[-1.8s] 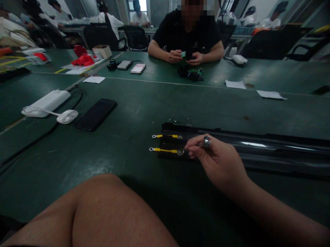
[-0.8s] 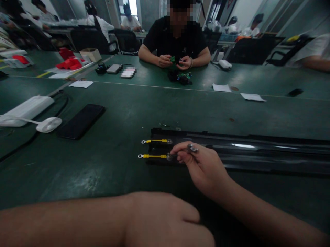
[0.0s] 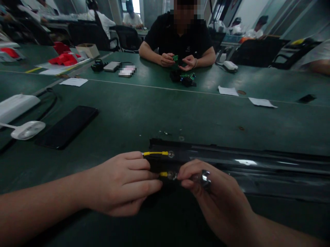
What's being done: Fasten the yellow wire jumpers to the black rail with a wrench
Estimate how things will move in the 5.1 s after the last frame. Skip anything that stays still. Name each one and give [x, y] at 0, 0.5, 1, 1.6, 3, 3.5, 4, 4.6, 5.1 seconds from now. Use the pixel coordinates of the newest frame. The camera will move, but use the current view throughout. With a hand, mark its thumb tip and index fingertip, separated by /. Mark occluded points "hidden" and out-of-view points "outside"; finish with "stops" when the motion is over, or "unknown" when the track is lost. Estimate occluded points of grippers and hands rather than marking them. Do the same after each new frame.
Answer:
small silver open-end wrench: [196, 178] [196, 179] [193, 177] [200, 174] [197, 183] [198, 179] [198, 179] [197, 181] [194, 185]
right hand: [183, 178]/[182, 185] [183, 179]/[181, 185] [183, 178]/[179, 182] [189, 175]/[182, 176] [189, 178]/[179, 183] [186, 184]/[186, 184] [186, 179]/[181, 180] [187, 179]/[181, 185] [181, 185]/[181, 187]

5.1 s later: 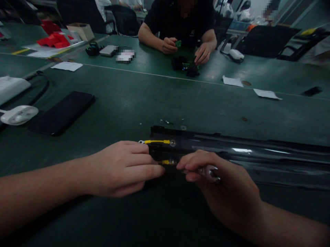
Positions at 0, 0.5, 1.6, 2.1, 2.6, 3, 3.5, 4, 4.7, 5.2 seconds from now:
small silver open-end wrench: [199, 171] [197, 174] [215, 167] [202, 165] [198, 168] [198, 167] [199, 157] [214, 147] [190, 143] [189, 146]
right hand: [185, 171]/[186, 173] [184, 176]/[186, 178] [198, 167]/[195, 168] [191, 167]/[187, 166] [187, 171]/[186, 171] [187, 169]/[187, 172] [192, 158]/[185, 165] [202, 152]/[204, 153] [176, 151]/[180, 156] [174, 158]/[177, 158]

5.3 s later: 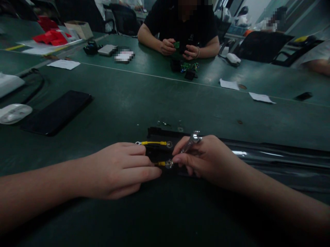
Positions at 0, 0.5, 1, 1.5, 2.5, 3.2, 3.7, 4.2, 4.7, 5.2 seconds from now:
right hand: [172, 157]/[173, 160] [171, 161]/[174, 164] [171, 159]/[174, 163] [173, 157]/[173, 160] [176, 158]/[175, 159] [174, 156]/[174, 156] [173, 158]/[177, 158] [176, 153]/[170, 153] stops

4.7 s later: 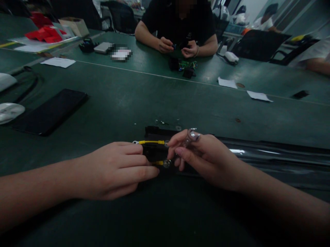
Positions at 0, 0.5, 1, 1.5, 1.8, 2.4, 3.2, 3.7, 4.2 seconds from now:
small silver open-end wrench: [185, 145] [185, 145] [184, 145] [185, 145] [186, 146] [186, 145] [185, 150] [191, 158] [194, 159]
right hand: [175, 151]/[168, 150] [175, 152]/[169, 151] [174, 154]/[171, 155] [176, 155]/[170, 155] [175, 154]/[170, 155] [178, 153]/[167, 152] [176, 157]/[170, 166] [177, 167]/[173, 171] [182, 167]/[174, 174]

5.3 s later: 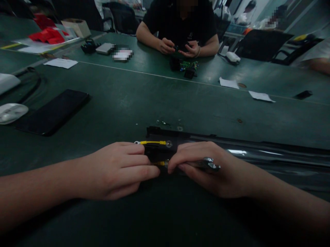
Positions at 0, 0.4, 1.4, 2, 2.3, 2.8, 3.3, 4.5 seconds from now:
small silver open-end wrench: [196, 164] [195, 163] [204, 155] [192, 165] [192, 159] [191, 156] [197, 156] [191, 161]
right hand: [181, 169]/[171, 174] [177, 175]/[168, 174] [185, 161]/[182, 158] [176, 183]/[182, 174] [179, 168]/[178, 169] [180, 166]/[176, 168] [184, 164]/[178, 168] [180, 174]/[179, 174]

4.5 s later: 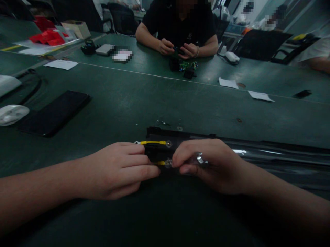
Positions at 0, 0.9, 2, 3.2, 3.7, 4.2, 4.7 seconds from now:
small silver open-end wrench: [191, 161] [190, 163] [194, 156] [191, 171] [200, 170] [196, 167] [195, 169]
left hand: [143, 177]/[159, 174] [142, 178]/[158, 175] [147, 172]/[157, 169] [130, 159]/[131, 161] [130, 156]/[129, 160] [130, 152]/[128, 155] [130, 151]/[129, 155]
right hand: [180, 174]/[179, 173] [179, 174]/[180, 174] [186, 160]/[177, 162] [182, 177]/[176, 178] [188, 176]/[181, 175] [185, 173]/[178, 173] [185, 174]/[174, 170]

